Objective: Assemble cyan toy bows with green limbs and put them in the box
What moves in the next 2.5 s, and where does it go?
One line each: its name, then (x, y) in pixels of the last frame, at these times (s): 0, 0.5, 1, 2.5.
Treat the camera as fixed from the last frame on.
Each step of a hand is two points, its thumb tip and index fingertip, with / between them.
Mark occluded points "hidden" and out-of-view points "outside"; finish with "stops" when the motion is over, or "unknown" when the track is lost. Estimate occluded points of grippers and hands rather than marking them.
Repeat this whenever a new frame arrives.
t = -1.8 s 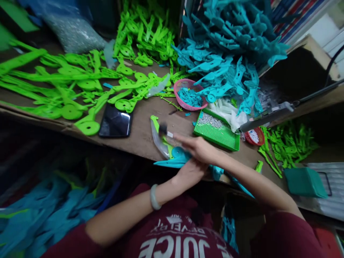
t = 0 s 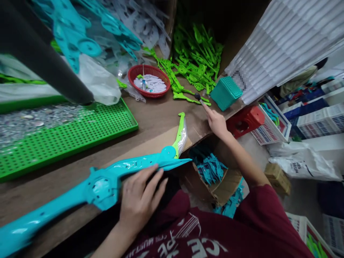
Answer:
cyan toy bow with green limbs: (101, 188) (97, 199) (78, 220) (63, 245)
left hand: (166, 181)/(164, 171) (172, 163)/(174, 167) (167, 174)/(173, 174) (156, 205)/(166, 214)
right hand: (208, 116)/(202, 106) (178, 132)/(179, 127) (182, 134)/(180, 139) (171, 138)/(172, 134)

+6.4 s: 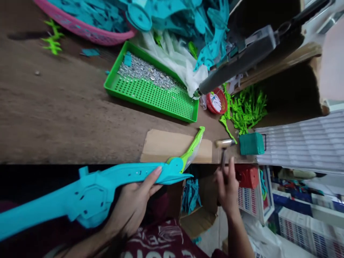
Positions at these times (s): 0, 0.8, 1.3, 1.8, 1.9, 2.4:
small hammer with black handle: (223, 163) (227, 146) stops
cyan toy bow with green limbs: (90, 199) (111, 219) (144, 149) (142, 147) (142, 145) (139, 146)
left hand: (163, 167)/(160, 163) (173, 187)/(173, 170) (197, 149)/(193, 154) (159, 164)/(168, 148) (165, 160)/(169, 143) (168, 149)/(165, 140)
right hand: (221, 174)/(231, 158) (234, 132)/(234, 127) (210, 101)/(212, 98) (216, 121)/(213, 121) (204, 133)/(200, 134) (187, 147)/(182, 150)

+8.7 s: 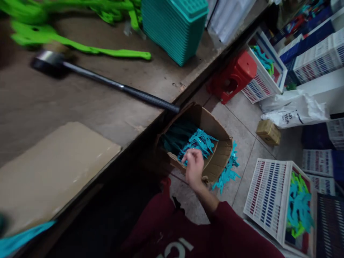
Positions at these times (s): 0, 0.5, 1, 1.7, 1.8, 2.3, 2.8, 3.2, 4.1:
cyan bow half shell with wires: (21, 240) (21, 240) (21, 240) outside outside hidden hidden outside outside

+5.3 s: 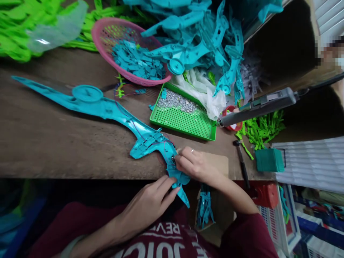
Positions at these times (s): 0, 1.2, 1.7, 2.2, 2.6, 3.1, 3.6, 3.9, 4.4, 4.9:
cyan bow half shell with wires: (145, 142) (165, 174) (166, 241) (161, 151) (180, 158) (173, 156) (170, 179) (168, 174) (170, 149) (180, 149)
left hand: (176, 188)/(177, 186) (111, 171)/(140, 152) outside/(150, 191) (123, 155)/(132, 132) (158, 161)/(165, 146) (106, 203)/(109, 195) (82, 195)/(86, 199) (76, 156)/(69, 165) (35, 60)/(30, 78) outside
right hand: (177, 163)/(177, 164) (196, 187)/(201, 168) (201, 183)/(185, 195) (265, 173)/(255, 166) (188, 170)/(190, 149) (150, 164)/(138, 144) (158, 180)/(139, 175) (147, 177)/(136, 166) (157, 154)/(148, 139) (168, 158)/(171, 139)

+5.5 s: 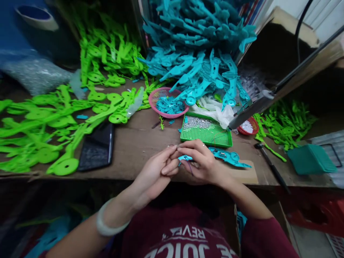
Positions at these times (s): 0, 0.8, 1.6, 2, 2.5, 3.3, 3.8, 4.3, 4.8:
green limb half with round end: hidden hidden outside (170, 145) (191, 147) (179, 154) (182, 156) (188, 158) (184, 154)
left hand: (180, 147)/(177, 155) (123, 137)/(119, 139) outside (161, 156)/(168, 148) (191, 179)/(192, 138) (185, 166)/(186, 165) (180, 165)/(184, 161) unknown
right hand: (184, 162)/(175, 155) (193, 158)/(185, 160) (191, 142)/(192, 148) (196, 144)/(195, 144) (217, 147)/(214, 150) (184, 160)/(185, 164) (177, 164)/(184, 167) (183, 167)/(189, 167) (195, 167)/(194, 162)

